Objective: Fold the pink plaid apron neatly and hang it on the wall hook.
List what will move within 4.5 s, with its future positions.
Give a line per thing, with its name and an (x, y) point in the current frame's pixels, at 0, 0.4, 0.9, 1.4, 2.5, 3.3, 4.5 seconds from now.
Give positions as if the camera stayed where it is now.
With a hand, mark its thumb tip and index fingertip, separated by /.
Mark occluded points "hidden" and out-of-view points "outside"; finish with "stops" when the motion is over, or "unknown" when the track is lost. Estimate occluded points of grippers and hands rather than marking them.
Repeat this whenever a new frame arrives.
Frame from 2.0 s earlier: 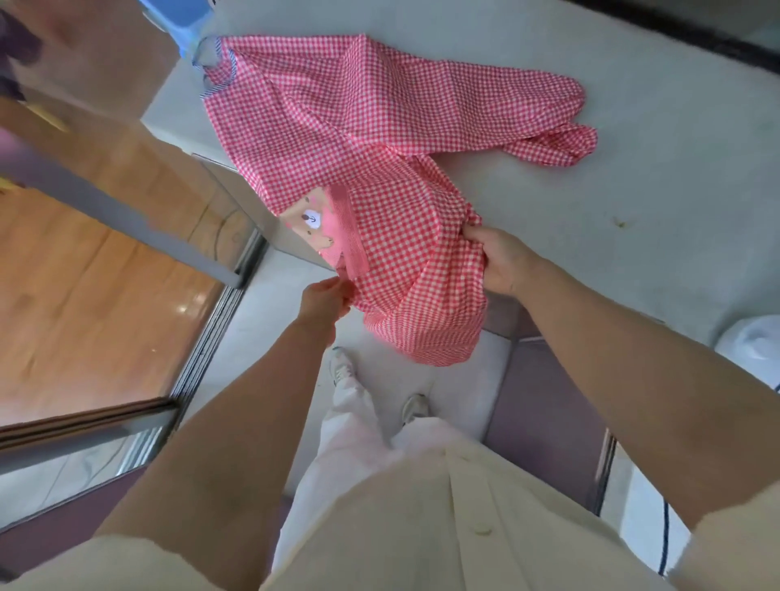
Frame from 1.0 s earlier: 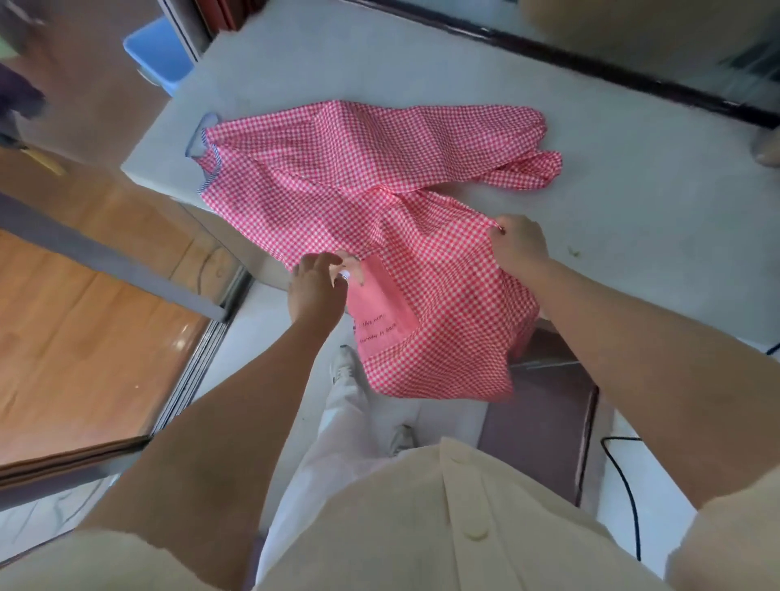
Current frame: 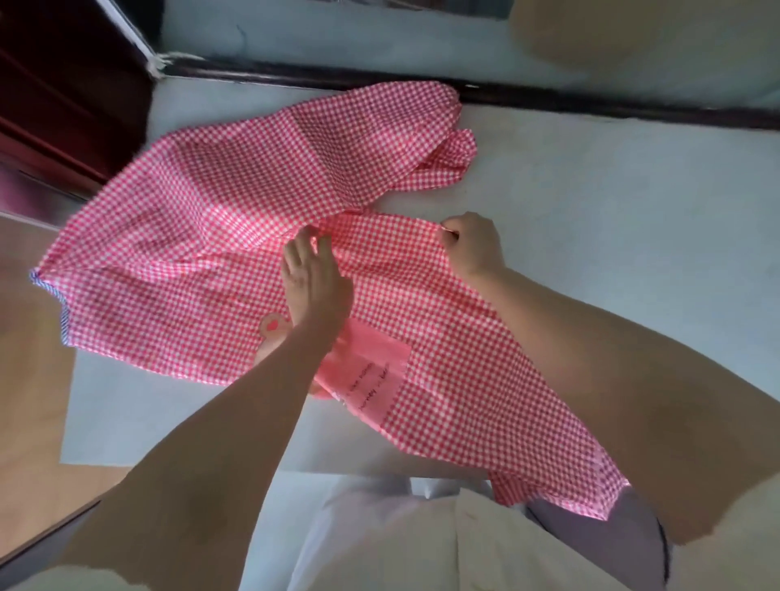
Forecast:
pink plaid apron: (360, 299) (399, 316) (418, 316) (441, 296) (439, 323) (489, 297) (469, 379)
left hand: (333, 278)/(323, 236) (424, 239)/(423, 239) (426, 242)/(422, 244) (445, 244)/(437, 199) (529, 295)/(529, 266) (572, 242)/(566, 238) (523, 419)/(565, 385)
right hand: (444, 231)/(453, 248) (449, 256)/(450, 252) (623, 383)/(651, 371) (644, 267)/(672, 207) (628, 320)/(628, 304) (732, 274)/(732, 287) (717, 519)/(708, 487)

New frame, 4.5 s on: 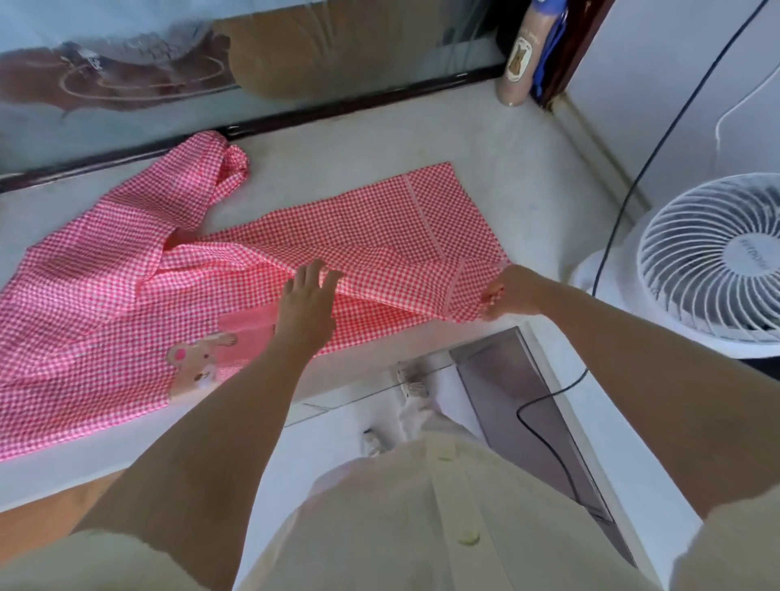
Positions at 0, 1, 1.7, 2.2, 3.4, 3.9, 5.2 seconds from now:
pink plaid apron: (244, 286) (266, 277) (272, 272) (271, 272) (280, 242) (284, 231) (280, 254)
left hand: (322, 314)/(337, 273) (364, 288)/(382, 261) (376, 262)/(369, 267) (388, 276)/(384, 254) (380, 184)/(372, 201) (389, 208)/(387, 186) (361, 229)/(358, 217)
right hand: (485, 320)/(481, 306) (461, 302)/(462, 294) (488, 276)/(492, 269) (496, 255)/(513, 248) (494, 222)/(485, 216) (463, 195)/(477, 191) (466, 200)/(459, 192)

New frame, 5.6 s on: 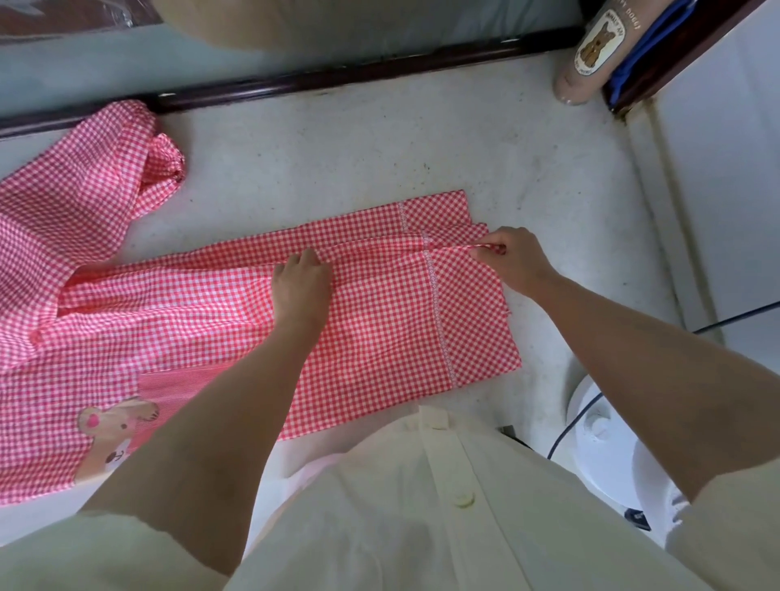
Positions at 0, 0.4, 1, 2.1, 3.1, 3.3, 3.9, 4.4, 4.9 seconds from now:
pink plaid apron: (213, 323) (204, 335) (157, 375) (178, 348) (164, 351) (162, 360) (185, 416) (161, 345) (165, 321)
left hand: (327, 284)/(324, 274) (313, 280)/(307, 280) (250, 348)/(254, 336) (275, 310)/(265, 315) (285, 319)/(277, 314) (278, 319)/(270, 318) (240, 402)/(238, 389) (258, 295)/(249, 287) (283, 271)/(269, 280)
right hand: (473, 250)/(479, 259) (475, 242)/(480, 242) (491, 302)/(489, 299) (490, 259)/(478, 261) (480, 285)/(486, 284) (489, 268)/(487, 264) (487, 376)/(479, 369) (464, 272)/(470, 257) (455, 245)/(464, 258)

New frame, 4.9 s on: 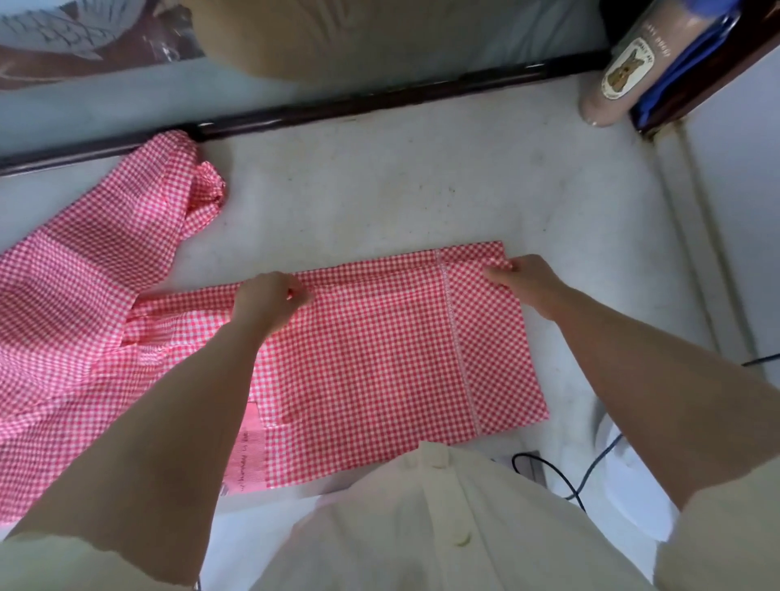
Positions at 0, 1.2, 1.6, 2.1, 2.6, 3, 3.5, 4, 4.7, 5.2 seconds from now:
pink plaid apron: (201, 341) (266, 272) (270, 325) (273, 358) (279, 310) (272, 278) (259, 268) (258, 259) (286, 276) (285, 302)
left hand: (312, 292)/(298, 301) (390, 264)/(391, 248) (406, 303)/(406, 254) (395, 315)/(389, 275) (380, 262)/(380, 228) (376, 242)/(368, 235) (353, 232)/(343, 246) (345, 216)/(333, 229) (427, 268)/(431, 238) (409, 296)/(397, 250)
right hand: (481, 268)/(489, 280) (486, 217)/(493, 226) (506, 339)/(511, 320) (500, 299)/(518, 308) (491, 233)/(496, 249) (488, 213)/(500, 237) (485, 211)/(489, 229) (492, 204)/(497, 224) (481, 259)/(484, 258) (506, 244)/(535, 231)

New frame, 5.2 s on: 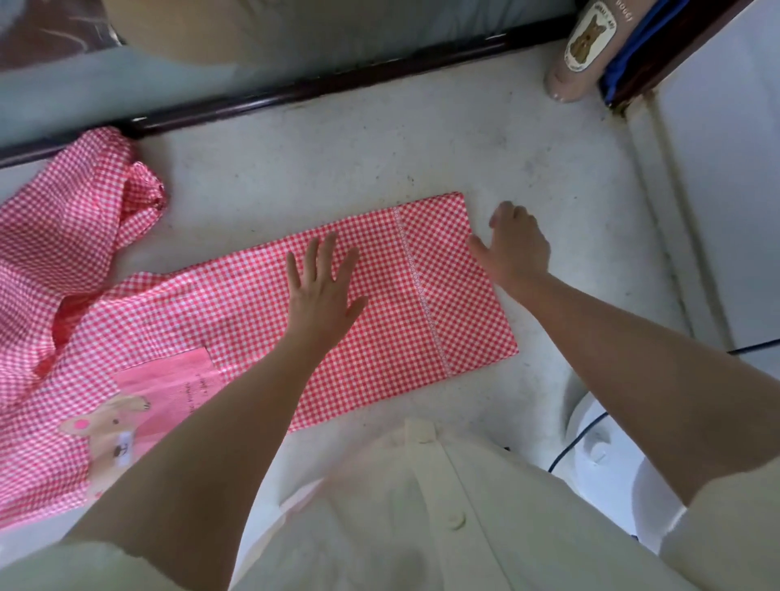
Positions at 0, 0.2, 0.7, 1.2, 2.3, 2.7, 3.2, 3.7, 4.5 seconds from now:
pink plaid apron: (189, 335) (189, 335) (189, 335) (172, 358) (191, 357) (205, 354) (222, 342) (233, 341) (233, 341)
left hand: (367, 295)/(352, 247) (350, 300)/(322, 255) (385, 294)/(366, 257) (187, 290)/(203, 278) (168, 314)/(166, 302) (160, 303)/(155, 325) (136, 296)/(123, 295) (162, 307)/(143, 283) (237, 392)/(212, 348)
right hand: (467, 235)/(498, 219) (380, 272)/(380, 227) (415, 274)/(413, 232) (330, 282)/(329, 254) (332, 289)/(319, 230) (334, 291)/(318, 230) (336, 292)/(318, 230) (327, 289)/(319, 231) (296, 338)/(315, 285)

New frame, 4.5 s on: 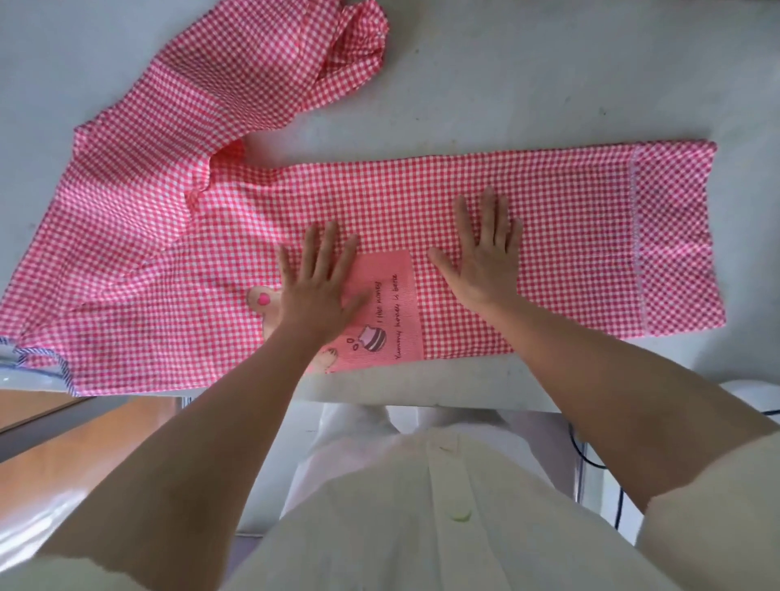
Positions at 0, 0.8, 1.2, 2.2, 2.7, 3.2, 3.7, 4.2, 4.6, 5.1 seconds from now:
pink plaid apron: (347, 238) (347, 238) (347, 238) (416, 208) (392, 207) (386, 206) (367, 172) (365, 200) (409, 215) (411, 218)
left hand: (367, 282)/(347, 231) (484, 263)/(476, 217) (392, 264)/(371, 226) (131, 317)/(114, 299) (89, 317)/(69, 294) (95, 245)/(98, 243) (114, 234)/(106, 228) (120, 186)/(114, 156) (222, 108)/(217, 107) (255, 29)/(251, 0)
right hand: (433, 247)/(467, 198) (549, 260)/(564, 222) (420, 250)/(426, 206) (292, 268)/(303, 224) (209, 286)/(221, 239) (197, 271)/(212, 244) (154, 194)/(139, 161) (239, 48)/(240, 56) (348, 74)/(342, 97) (417, 1)/(432, 12)

